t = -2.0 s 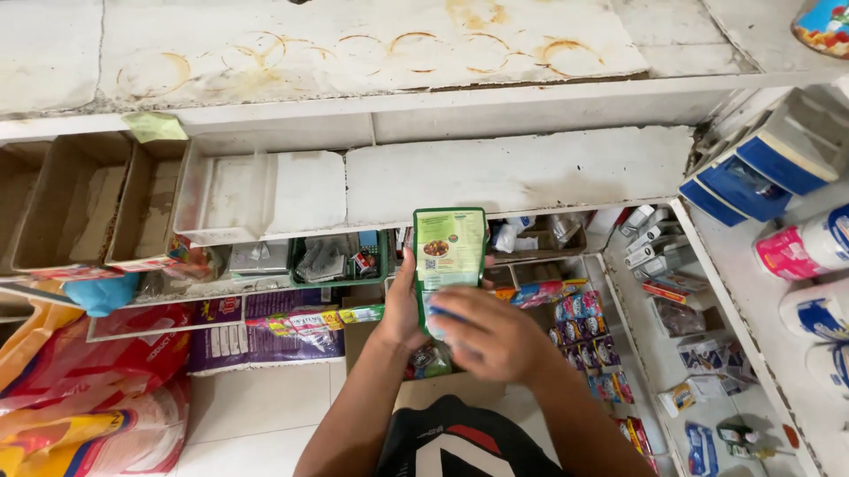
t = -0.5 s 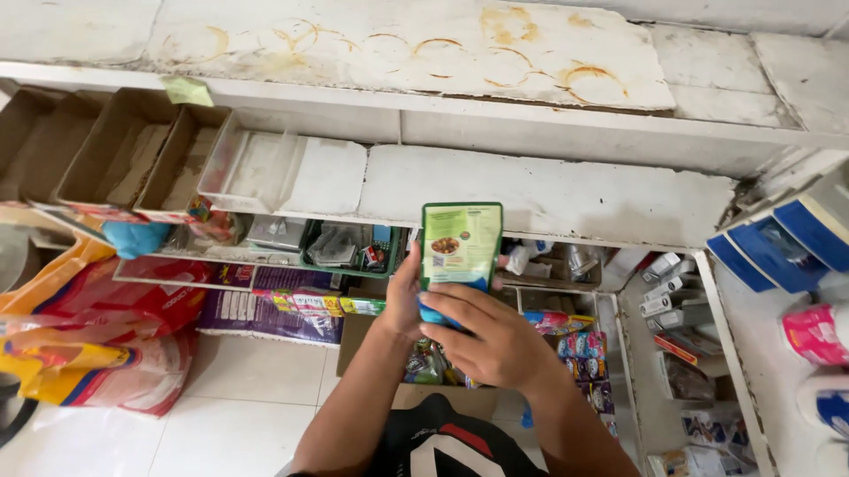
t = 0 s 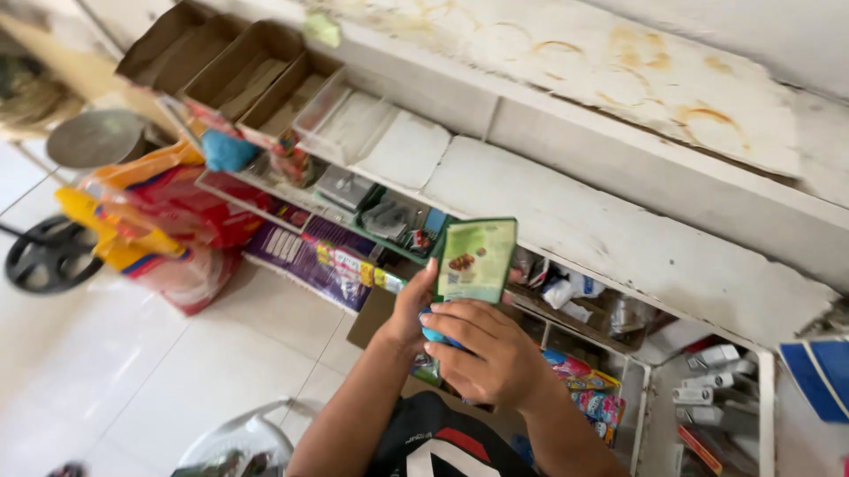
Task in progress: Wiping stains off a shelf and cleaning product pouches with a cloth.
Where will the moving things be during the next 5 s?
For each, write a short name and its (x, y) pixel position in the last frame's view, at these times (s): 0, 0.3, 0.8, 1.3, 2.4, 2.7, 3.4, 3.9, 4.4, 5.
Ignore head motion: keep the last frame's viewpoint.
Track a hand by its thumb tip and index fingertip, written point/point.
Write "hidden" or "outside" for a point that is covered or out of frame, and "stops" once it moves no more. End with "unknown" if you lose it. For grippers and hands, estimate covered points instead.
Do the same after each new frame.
green pineapple chunks pouch: (472, 274) (401, 259) (205, 125) outside outside outside outside outside outside outside
blue cleaning cloth: (442, 331) (427, 310) (276, 166) outside outside outside outside outside outside outside
left hand: (428, 259)/(472, 270) (388, 276)/(392, 220) (250, 157)/(213, 108) outside outside outside outside outside outside outside
right hand: (429, 349)/(420, 344) (405, 312)/(412, 300) (238, 155)/(259, 154) outside outside outside outside outside outside outside

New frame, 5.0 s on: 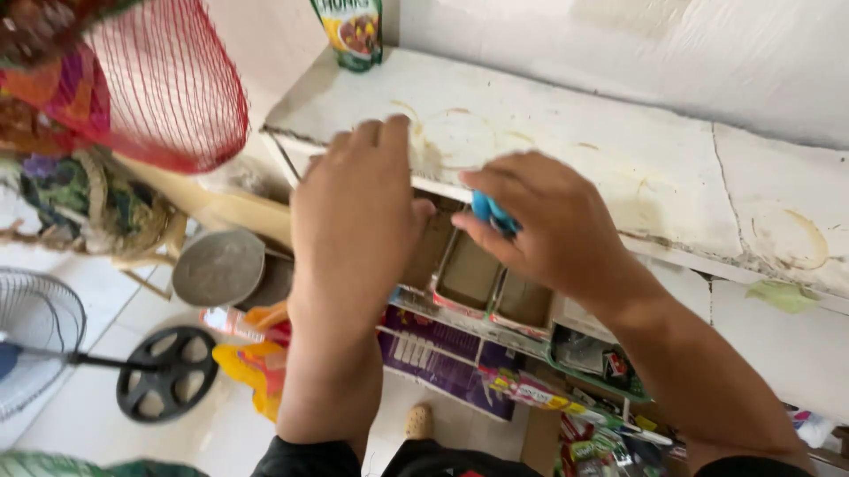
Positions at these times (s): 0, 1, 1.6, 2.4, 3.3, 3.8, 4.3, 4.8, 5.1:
blue cleaning cloth: (494, 213) outside outside outside hidden hidden outside outside outside
left hand: (412, 207)/(394, 146) outside outside outside outside outside outside outside outside
right hand: (460, 216)/(464, 174) outside outside outside outside outside outside outside outside

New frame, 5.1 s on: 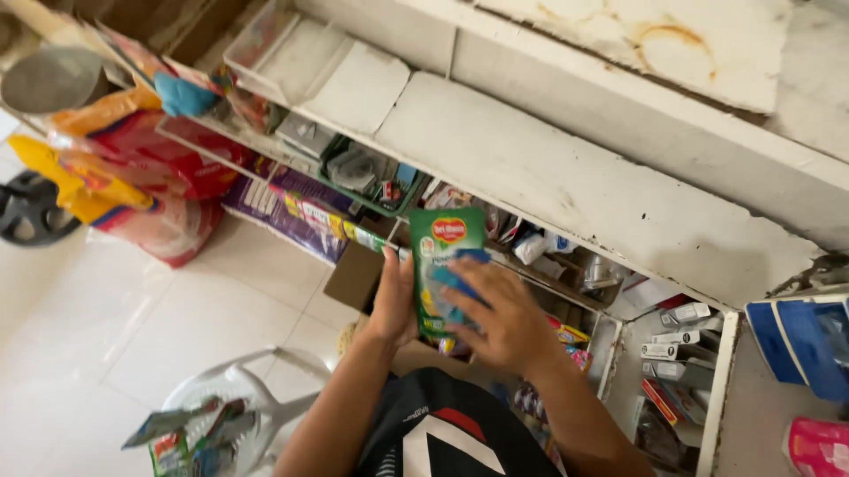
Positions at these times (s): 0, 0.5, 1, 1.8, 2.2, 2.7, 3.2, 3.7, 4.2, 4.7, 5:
green pineapple chunks pouch: (448, 273) (492, 253) (485, 249) (529, 269) (545, 273) (532, 267) (521, 242) (496, 227) (504, 249) (493, 233) (521, 279)
blue cleaning cloth: (460, 281) (507, 272) (499, 274) (530, 267) (532, 280) (530, 260) (521, 256) (525, 262) (488, 272) (459, 293) (529, 224)
left hand: (385, 243)/(443, 234) (417, 217)/(488, 213) (407, 216)/(479, 212) (446, 232)/(512, 244) (487, 227)/(544, 236) (479, 229)/(529, 233) (489, 216)/(496, 205) (493, 204)/(442, 183) (471, 218)/(499, 228) (450, 203)/(472, 212) (502, 243)/(520, 263)
right hand: (444, 327)/(441, 286) (509, 299)/(516, 249) (495, 305)/(490, 267) (476, 294)/(471, 258) (498, 273)/(500, 232) (521, 255)/(532, 206) (528, 261)/(524, 230) (530, 271)/(520, 252) (500, 299)/(513, 236) (474, 325)/(462, 281) (517, 253)/(511, 207)

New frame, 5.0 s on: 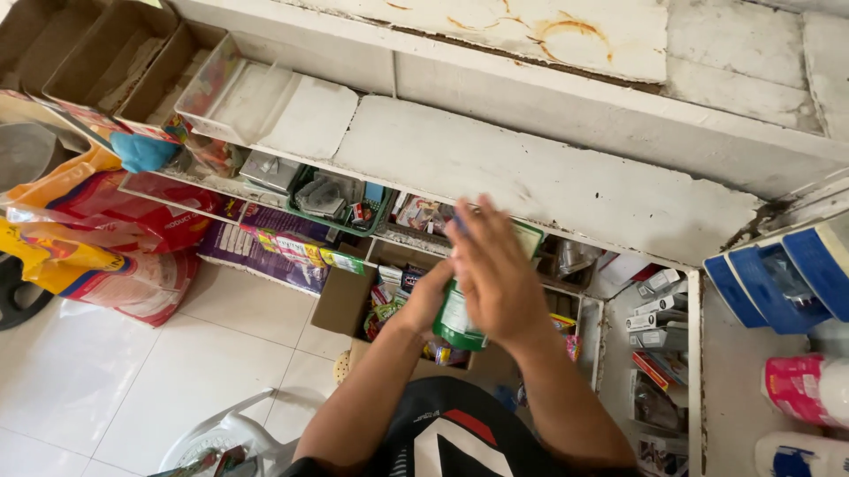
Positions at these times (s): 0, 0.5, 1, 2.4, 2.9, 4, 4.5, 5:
green pineapple chunks pouch: (478, 285) (460, 252) (443, 239) (418, 235) (426, 248) (392, 262) (293, 316) (167, 362)
blue cleaning cloth: (464, 232) (467, 310) (431, 300) (473, 274) (410, 290) (428, 235) (295, 329) (225, 324)
left hand: (455, 254)/(477, 270) (417, 232)/(461, 238) (405, 219)/(456, 196) (391, 230)/(405, 221) (354, 235)/(440, 199) (381, 283)/(343, 241) (299, 340)/(242, 323) (163, 390)/(118, 382)
right hand: (458, 261)/(445, 220) (447, 274)/(447, 249) (401, 339)/(408, 263) (465, 278)/(475, 295) (407, 353)/(391, 299) (400, 243)/(413, 235) (302, 340)/(259, 315) (205, 346)/(229, 347)

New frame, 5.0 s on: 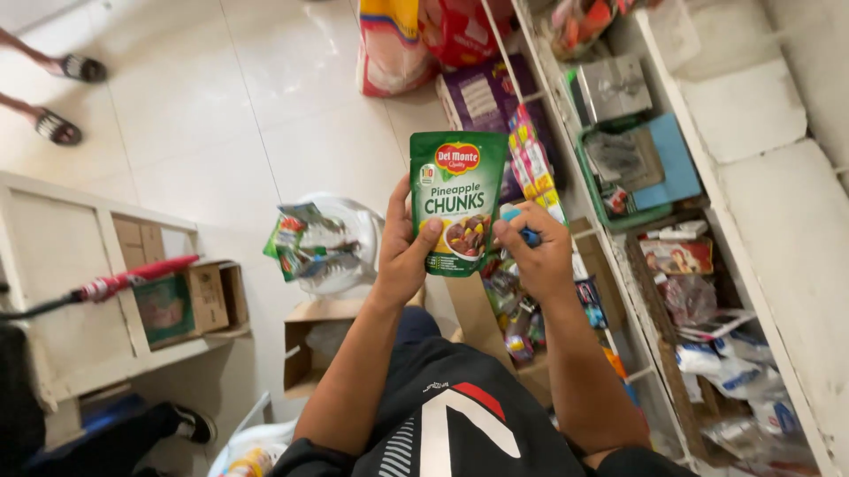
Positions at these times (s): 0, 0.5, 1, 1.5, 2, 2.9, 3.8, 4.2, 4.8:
green pineapple chunks pouch: (455, 203) outside outside outside outside outside outside outside outside
blue cleaning cloth: (521, 228) (501, 24) outside outside outside outside outside outside outside
left hand: (435, 223)/(410, 172) (434, 70)/outside outside outside outside outside outside outside outside
right hand: (492, 227)/(499, 243) (462, 14)/(476, 12) outside outside outside outside outside outside outside

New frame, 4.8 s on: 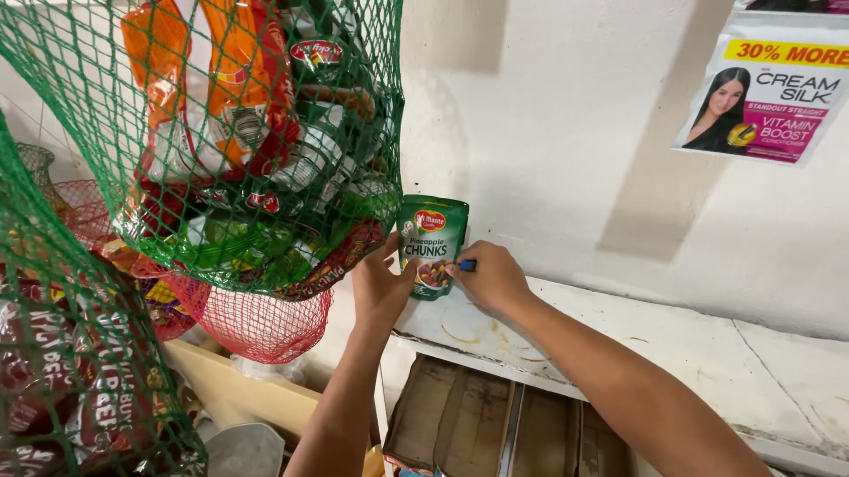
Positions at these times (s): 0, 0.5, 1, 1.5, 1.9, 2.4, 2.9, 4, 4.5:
blue cleaning cloth: (466, 265) (464, 254) (462, 250) (465, 252) (467, 261) (520, 285) outside outside hidden
left hand: (417, 262)/(397, 234) (429, 286)/(395, 237) (433, 275)/(405, 237) (436, 276)/(410, 237) (436, 278)/(406, 238) (415, 330)/(363, 270) outside outside unknown
right hand: (452, 272)/(458, 267) (447, 264)/(460, 257) (444, 256)/(457, 251) (445, 261)/(460, 252) (453, 282)/(464, 258) (517, 310)/(522, 255) outside outside unknown

